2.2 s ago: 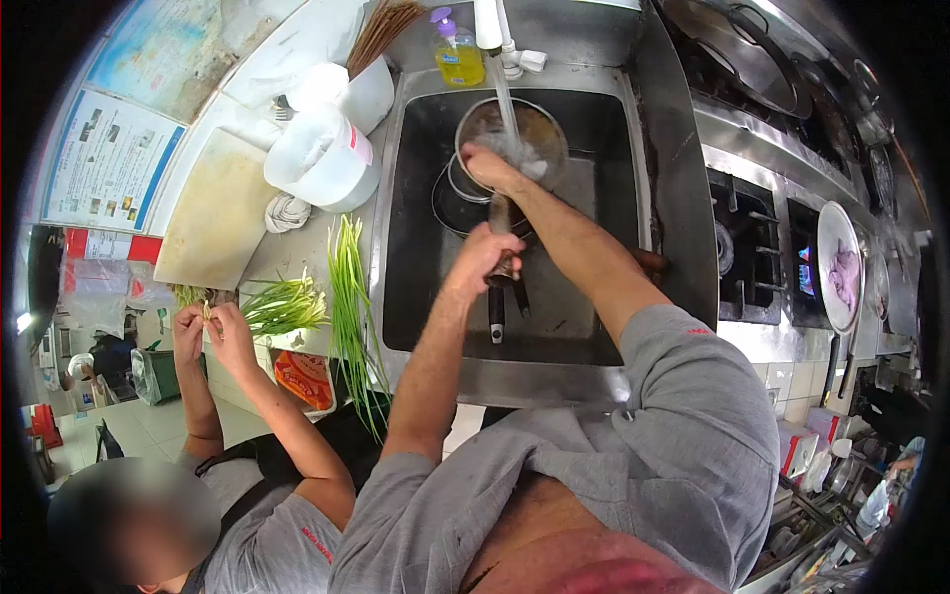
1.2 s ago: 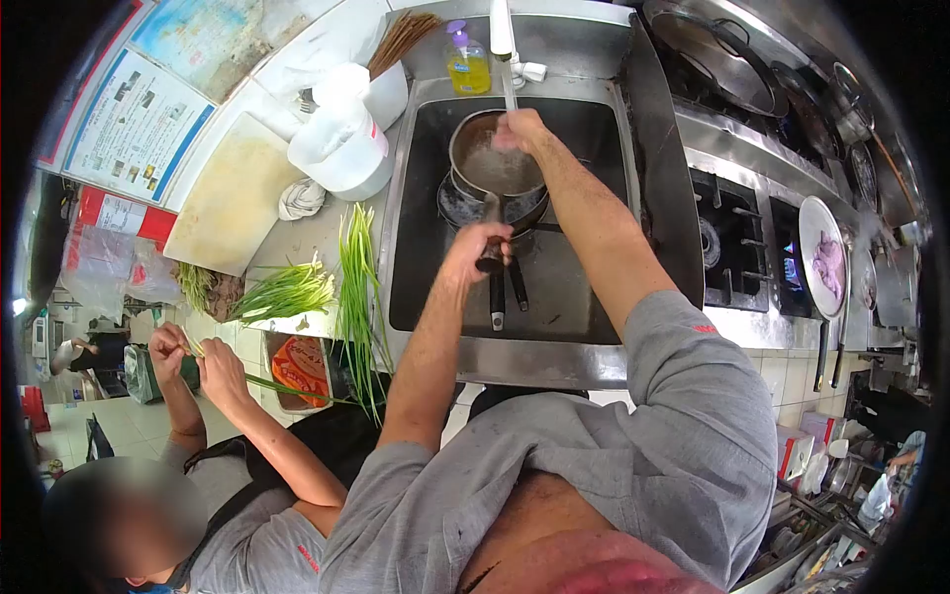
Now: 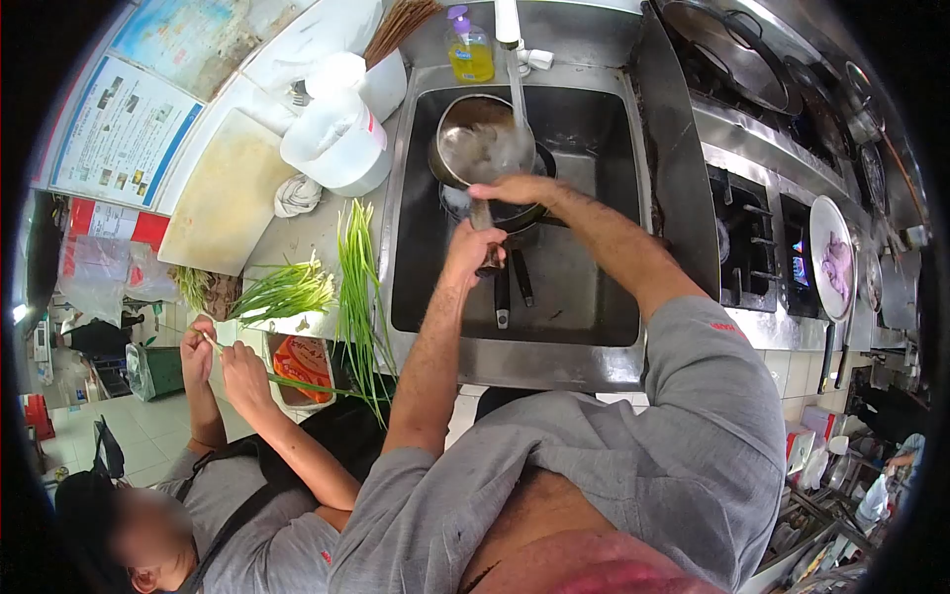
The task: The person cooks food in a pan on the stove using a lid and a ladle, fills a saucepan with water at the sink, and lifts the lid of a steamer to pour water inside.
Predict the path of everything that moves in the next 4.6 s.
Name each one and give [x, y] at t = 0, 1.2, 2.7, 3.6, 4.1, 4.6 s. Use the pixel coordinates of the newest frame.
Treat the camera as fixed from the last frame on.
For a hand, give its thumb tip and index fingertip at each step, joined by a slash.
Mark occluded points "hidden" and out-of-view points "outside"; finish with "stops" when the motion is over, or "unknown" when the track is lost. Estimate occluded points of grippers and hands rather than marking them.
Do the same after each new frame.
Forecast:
small steel saucepan: [484, 146] [515, 180] [658, 278] stops
round metal lid: [831, 258] [831, 258] [831, 258] [833, 265] [803, 251] [777, 272]
purple cloth: [839, 264] [839, 264] [839, 264] [840, 277] [814, 255] [787, 277]
long steel ladle: [849, 330] [849, 330] [849, 330] [861, 314] [858, 305] [862, 357]
left hand: [503, 232]/[494, 227] [527, 219]/[525, 224] [817, 371]/[821, 352] [847, 267]/[841, 251] [823, 250]/[812, 225] [796, 272]/[783, 249]
right hand: [473, 191]/[486, 184] [567, 328]/[573, 304] [733, 447]/[733, 440] [839, 381]/[851, 373] [847, 362]/[855, 349] [858, 430]/[865, 407]

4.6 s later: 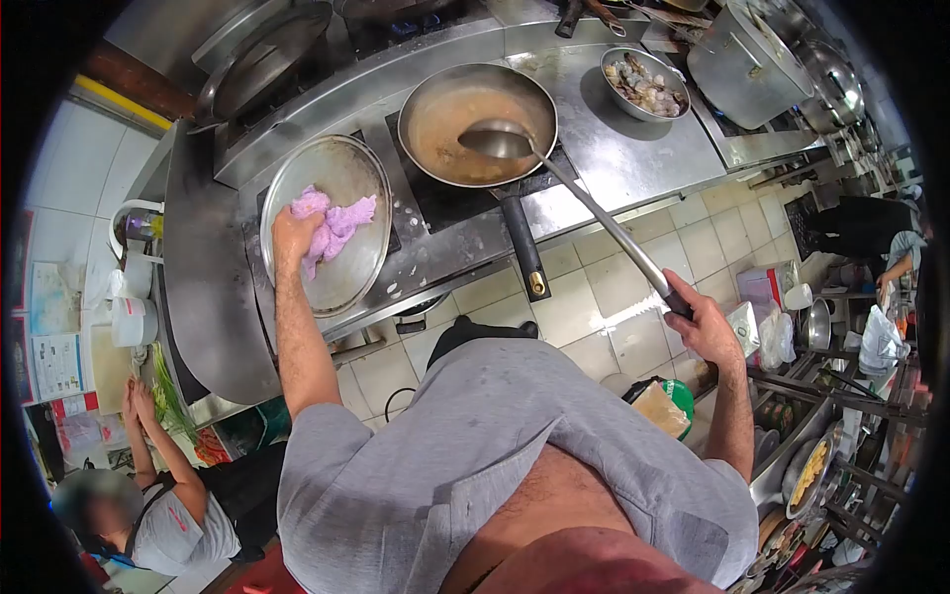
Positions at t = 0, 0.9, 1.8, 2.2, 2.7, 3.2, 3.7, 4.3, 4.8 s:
round metal lid: [327, 226] [327, 223] [359, 165] [454, 122] [475, 122] stops
purple cloth: [332, 221] [334, 220] [371, 161] [473, 122] [500, 122] [482, 118] stops
long steel ladle: [586, 200] [532, 204] [576, 148] [605, 146] [599, 136] [603, 165] stops
left hand: [319, 216]/[297, 210] [321, 214]/[299, 206] [360, 148]/[336, 137] [468, 105]/[448, 93] [486, 114]/[458, 94] [367, 360]/[357, 359] [372, 473]/[380, 476] [381, 500]/[385, 500] [389, 510]/[399, 509]
right hand: [671, 318]/[668, 271] [597, 324]/[602, 274] [612, 265]/[620, 220] [628, 239]/[634, 204] [618, 220]/[626, 185] [626, 168]/[645, 140] [288, 327]/[279, 297] [215, 432]/[205, 416] [233, 397]/[223, 385]

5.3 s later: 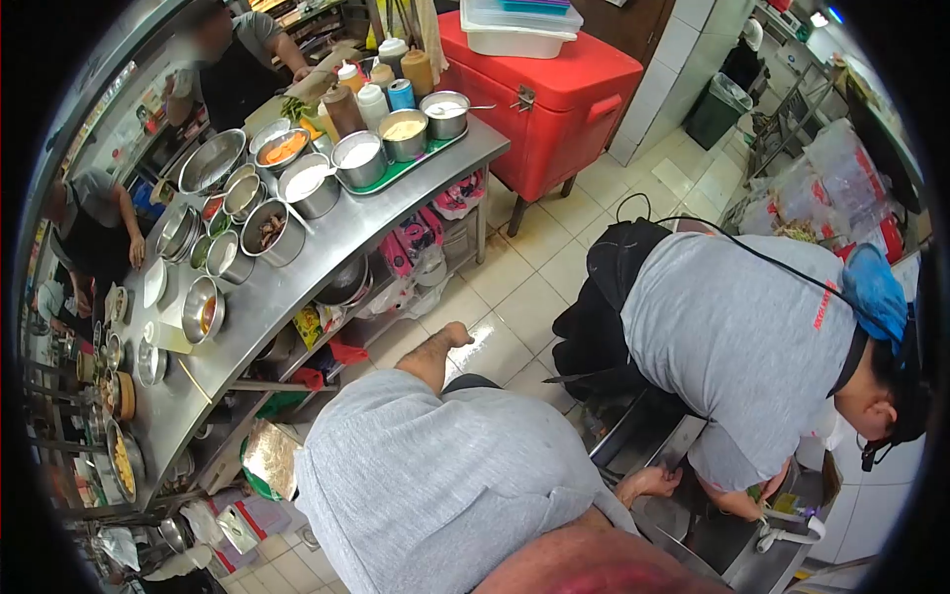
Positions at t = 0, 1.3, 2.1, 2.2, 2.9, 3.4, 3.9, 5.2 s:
left hand: [475, 344]/[462, 341] [454, 338]/[443, 338] [487, 337]/[482, 331] [484, 338]/[480, 332] [486, 340]/[481, 336] [489, 338]/[483, 332] [483, 332]/[475, 329] [571, 306]/[564, 306]
right hand: [665, 463]/[680, 467] [663, 467]/[677, 467] [661, 473]/[669, 474] [661, 473]/[671, 474] [661, 471]/[674, 471] [662, 471]/[673, 470] [664, 474]/[675, 474] [726, 471]/[722, 470]

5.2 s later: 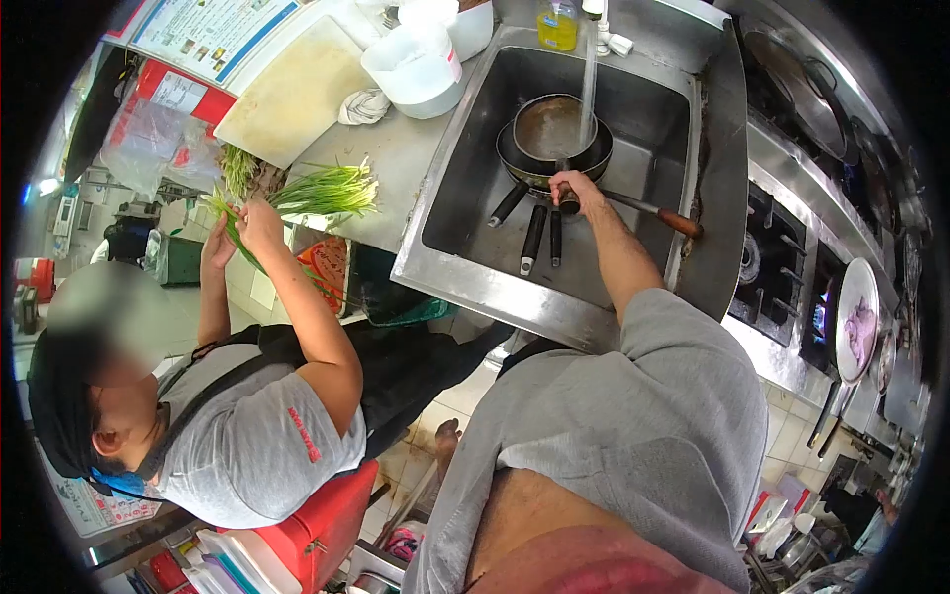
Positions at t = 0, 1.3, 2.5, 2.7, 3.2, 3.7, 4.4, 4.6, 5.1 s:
small steel saucepan: [555, 131] [546, 116] [572, 130] stops
left hand: [453, 423]/[456, 424] [446, 411]/[441, 408] [445, 406]/[442, 405] [443, 400]/[443, 400] [435, 386]/[434, 385] [470, 355]/[468, 351] [579, 391]/[577, 388] [638, 397]/[636, 394] [688, 444]/[688, 437]
right hand: [552, 176]/[554, 182] [558, 178]/[559, 182] [579, 197]/[597, 165] [566, 228]/[580, 197] [586, 346]/[592, 325] [613, 425]/[625, 410] [683, 493]/[691, 487] [688, 545]/[693, 544] outside

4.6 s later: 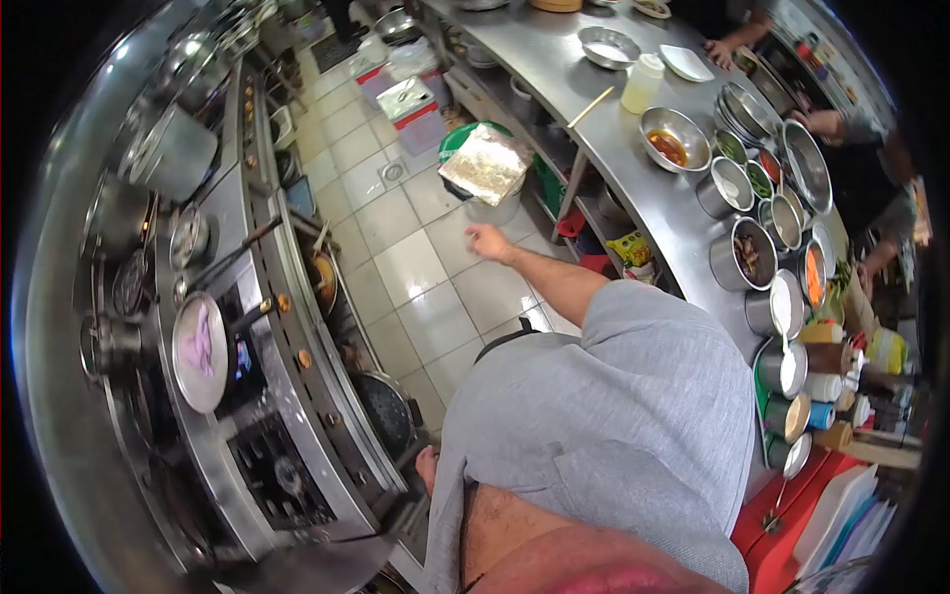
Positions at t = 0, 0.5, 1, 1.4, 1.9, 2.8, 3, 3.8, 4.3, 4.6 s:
round metal lid: [200, 352] [200, 352] [200, 352] [200, 352] [200, 352] [200, 352] [200, 352] [198, 367] [213, 459] [229, 461]
purple cloth: [199, 345] [199, 345] [199, 345] [199, 345] [199, 345] [199, 345] [199, 345] [195, 353] [206, 453] [221, 455]
long steel ladle: [223, 261] [223, 261] [223, 261] [223, 261] [223, 261] [223, 261] [200, 283] [216, 269] [224, 299] [225, 310]
steel bowl with white contents: [609, 48] [609, 48] [608, 48] [477, 45] [317, 408] [335, 501] stops
left hand: [431, 446]/[432, 447] [411, 374]/[409, 376] [453, 384]/[454, 389] [451, 389]/[450, 396] [477, 471]/[480, 474] [491, 474]/[494, 471] [357, 450]/[364, 450] [185, 358]/[181, 373] [197, 458]/[201, 477] [212, 460]/[217, 477]
right hand: [471, 247]/[467, 234] [586, 64]/[584, 74] [582, 57]/[598, 65] [506, 61]/[500, 65] [329, 383]/[324, 385] [202, 401]/[196, 391] [210, 288]/[201, 280] [241, 252]/[236, 247] [239, 277]/[234, 275] [240, 267]/[233, 268]

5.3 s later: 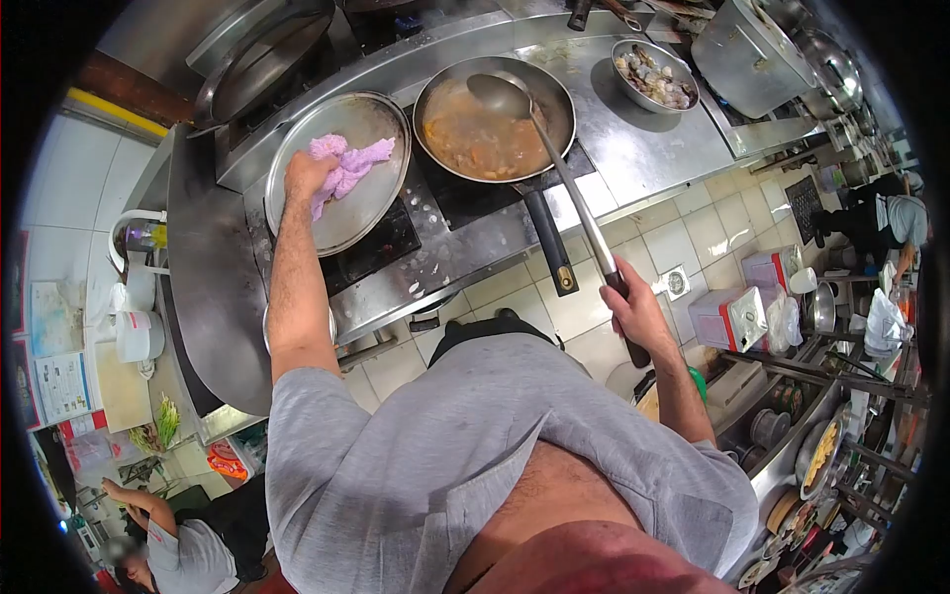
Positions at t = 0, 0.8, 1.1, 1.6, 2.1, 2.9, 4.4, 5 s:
round metal lid: [338, 174] [337, 166] [339, 163] [337, 158] [374, 133] [495, 119] [475, 123] [475, 123]
purple cloth: [346, 165] [344, 157] [349, 153] [347, 150] [386, 123] [522, 117] [480, 124] [480, 124]
long steel ladle: [567, 181] [558, 193] [541, 158] [600, 183] [617, 150] [616, 124] [569, 187] [569, 187]
left hand: [335, 163]/[311, 163] [330, 154]/[304, 150] [335, 152]/[309, 145] [333, 147]/[307, 139] [373, 119]/[346, 110] [513, 109]/[485, 94] outside [292, 485]/[300, 487]
right hand: [605, 291]/[609, 258] [622, 313]/[626, 269] [619, 258]/[611, 216] [686, 312]/[685, 264] [674, 269]/[678, 230] [639, 204]/[654, 172] [221, 479]/[213, 471] [207, 314]/[211, 294]

